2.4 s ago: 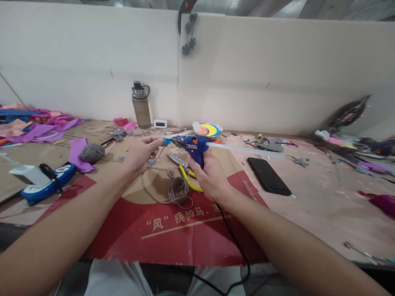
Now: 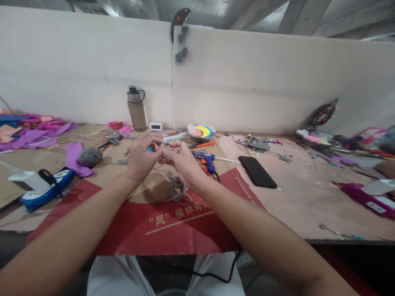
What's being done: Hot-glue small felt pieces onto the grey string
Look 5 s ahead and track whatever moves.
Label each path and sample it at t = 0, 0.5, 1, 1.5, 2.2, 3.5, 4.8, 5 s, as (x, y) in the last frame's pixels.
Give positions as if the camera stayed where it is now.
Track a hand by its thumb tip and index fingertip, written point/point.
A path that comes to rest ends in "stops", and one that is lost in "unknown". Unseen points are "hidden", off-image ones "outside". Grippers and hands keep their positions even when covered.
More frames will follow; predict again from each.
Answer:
small blue and grey felt piece: (164, 146) (167, 146) (169, 147) (169, 148) (171, 149) (169, 152) (142, 137) (141, 137)
grey string: (175, 187) (174, 186) (174, 187) (174, 187) (175, 187) (174, 187) (178, 179) (175, 184)
left hand: (163, 145)/(166, 146) (166, 143)/(165, 144) (168, 145)/(166, 146) (169, 145)/(167, 146) (170, 144)/(172, 147) (168, 149)/(168, 152) (143, 137)/(142, 136) (141, 135)/(139, 136)
right hand: (162, 149)/(171, 145) (171, 147)/(173, 149) (173, 145)/(177, 147) (173, 144)/(173, 149) (176, 147)/(175, 150) (172, 151)/(174, 148) (169, 130)/(163, 137) (145, 155)/(144, 166)

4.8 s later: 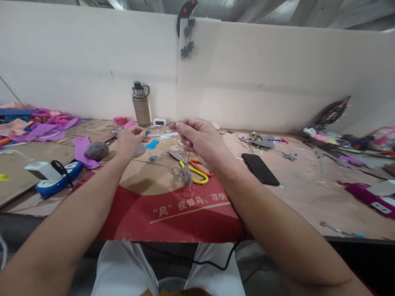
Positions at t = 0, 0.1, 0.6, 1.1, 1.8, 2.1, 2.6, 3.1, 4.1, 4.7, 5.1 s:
blue hot glue gun: (211, 155) (211, 155) (206, 154) (204, 124) (195, 138) (193, 139) stops
small blue and grey felt piece: (147, 132) (146, 132) (155, 130) (161, 135) (164, 136) (164, 136) (165, 138) stops
grey string: (181, 173) (178, 178) (181, 185) stops
left hand: (148, 132)/(146, 132) (146, 130)/(144, 131) (154, 129)/(153, 131) (161, 133)/(159, 136) (165, 133)/(162, 137) (166, 134)/(161, 137) (167, 136)/(163, 139) stops
right hand: (173, 125)/(168, 132) (151, 148)/(150, 158) (207, 159)/(213, 160) (197, 143)/(198, 132) (190, 150)/(189, 142) stops

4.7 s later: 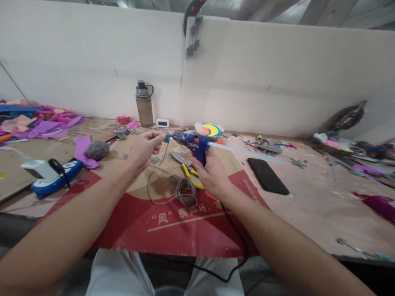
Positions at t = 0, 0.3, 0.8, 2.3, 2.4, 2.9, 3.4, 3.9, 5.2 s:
blue hot glue gun: (197, 144) (197, 144) (196, 144) (206, 155) (206, 156) (215, 160) stops
small blue and grey felt piece: (167, 139) (169, 140) (168, 140) (171, 142) (172, 143) (174, 145) (177, 147) (178, 148) (179, 151)
left hand: (168, 136)/(164, 139) (169, 138)/(166, 140) (169, 137)/(165, 140) (172, 140)/(170, 142) (172, 142)/(171, 142) (173, 144)/(173, 144) (179, 146)/(179, 145) (180, 146)/(180, 147) (181, 149)/(181, 150)

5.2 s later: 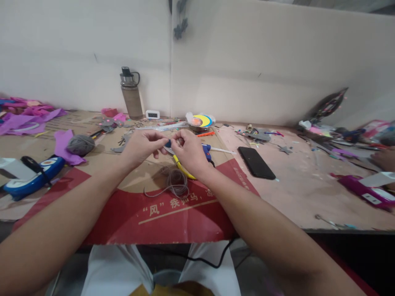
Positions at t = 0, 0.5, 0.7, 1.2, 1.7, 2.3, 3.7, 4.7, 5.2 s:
blue hot glue gun: (206, 150) (206, 150) (206, 150) (206, 150) (199, 146) (194, 130) (186, 134) stops
small blue and grey felt piece: (169, 143) (163, 140) (154, 132) (134, 118) (153, 127) (157, 131) (159, 134) stops
grey string: (177, 183) (177, 183) (176, 184) (137, 213) (174, 183) stops
left hand: (170, 141)/(171, 143) (164, 136)/(162, 138) (154, 129)/(153, 130) (131, 118)/(130, 118) (150, 125)/(149, 126) (155, 128)/(153, 132) (159, 131)/(156, 136) stops
right hand: (174, 141)/(175, 143) (171, 141)/(170, 144) (166, 144)/(165, 148) (134, 179)/(137, 183) (201, 149)/(204, 152) (190, 146)/(190, 142) (185, 149)/(182, 143) (185, 149)/(183, 143) (185, 149)/(182, 140)

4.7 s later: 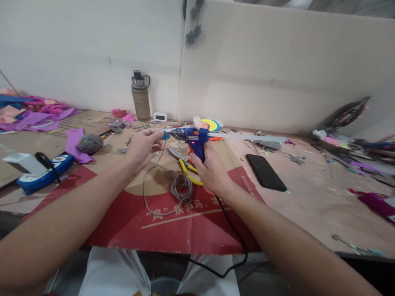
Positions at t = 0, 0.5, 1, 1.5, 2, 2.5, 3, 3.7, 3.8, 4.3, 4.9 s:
blue hot glue gun: (196, 138) (196, 139) (201, 136) (214, 146) (218, 155) stops
small blue and grey felt piece: (166, 136) (166, 136) (165, 136) (169, 139) (170, 140) (171, 138) (171, 139) (173, 141) (174, 142) (174, 146) (173, 142)
left hand: (166, 132)/(161, 137) (166, 132)/(162, 137) (165, 132)/(161, 136) (168, 140)/(169, 138) (167, 140)/(168, 138) (170, 136)/(170, 136) (171, 136)/(170, 138) (174, 138)/(172, 139) (175, 139)/(174, 139) (176, 144)/(176, 144) (172, 139)/(171, 142)
right hand: (192, 152)/(189, 146) (191, 153)/(189, 143) (197, 150)/(196, 145) (213, 152)/(219, 154) (169, 143)/(178, 137) (177, 140)/(178, 139) (174, 138)/(176, 144) (176, 138)/(175, 140) (177, 139)/(177, 142) (178, 142)/(178, 146) (177, 142)/(178, 141)

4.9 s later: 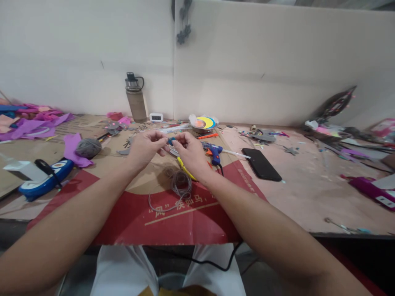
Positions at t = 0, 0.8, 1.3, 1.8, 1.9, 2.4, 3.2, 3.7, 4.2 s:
blue hot glue gun: (215, 151) (215, 151) (211, 148) (212, 139) (213, 133) (192, 137) (186, 141) stops
small blue and grey felt piece: (170, 141) (152, 126) (151, 128) (159, 137) (157, 135) (159, 136) (162, 138) stops
left hand: (169, 139)/(168, 141) (149, 126)/(148, 128) (149, 128)/(148, 129) (157, 135)/(156, 137) (156, 134)/(155, 137) (158, 135)/(157, 139) (160, 136)/(158, 140) stops
right hand: (174, 141)/(175, 140) (161, 156)/(161, 162) (210, 152)/(215, 155) (210, 144)/(211, 144) (210, 141)/(210, 141) (188, 149)/(186, 139) (185, 152)/(182, 140) stops

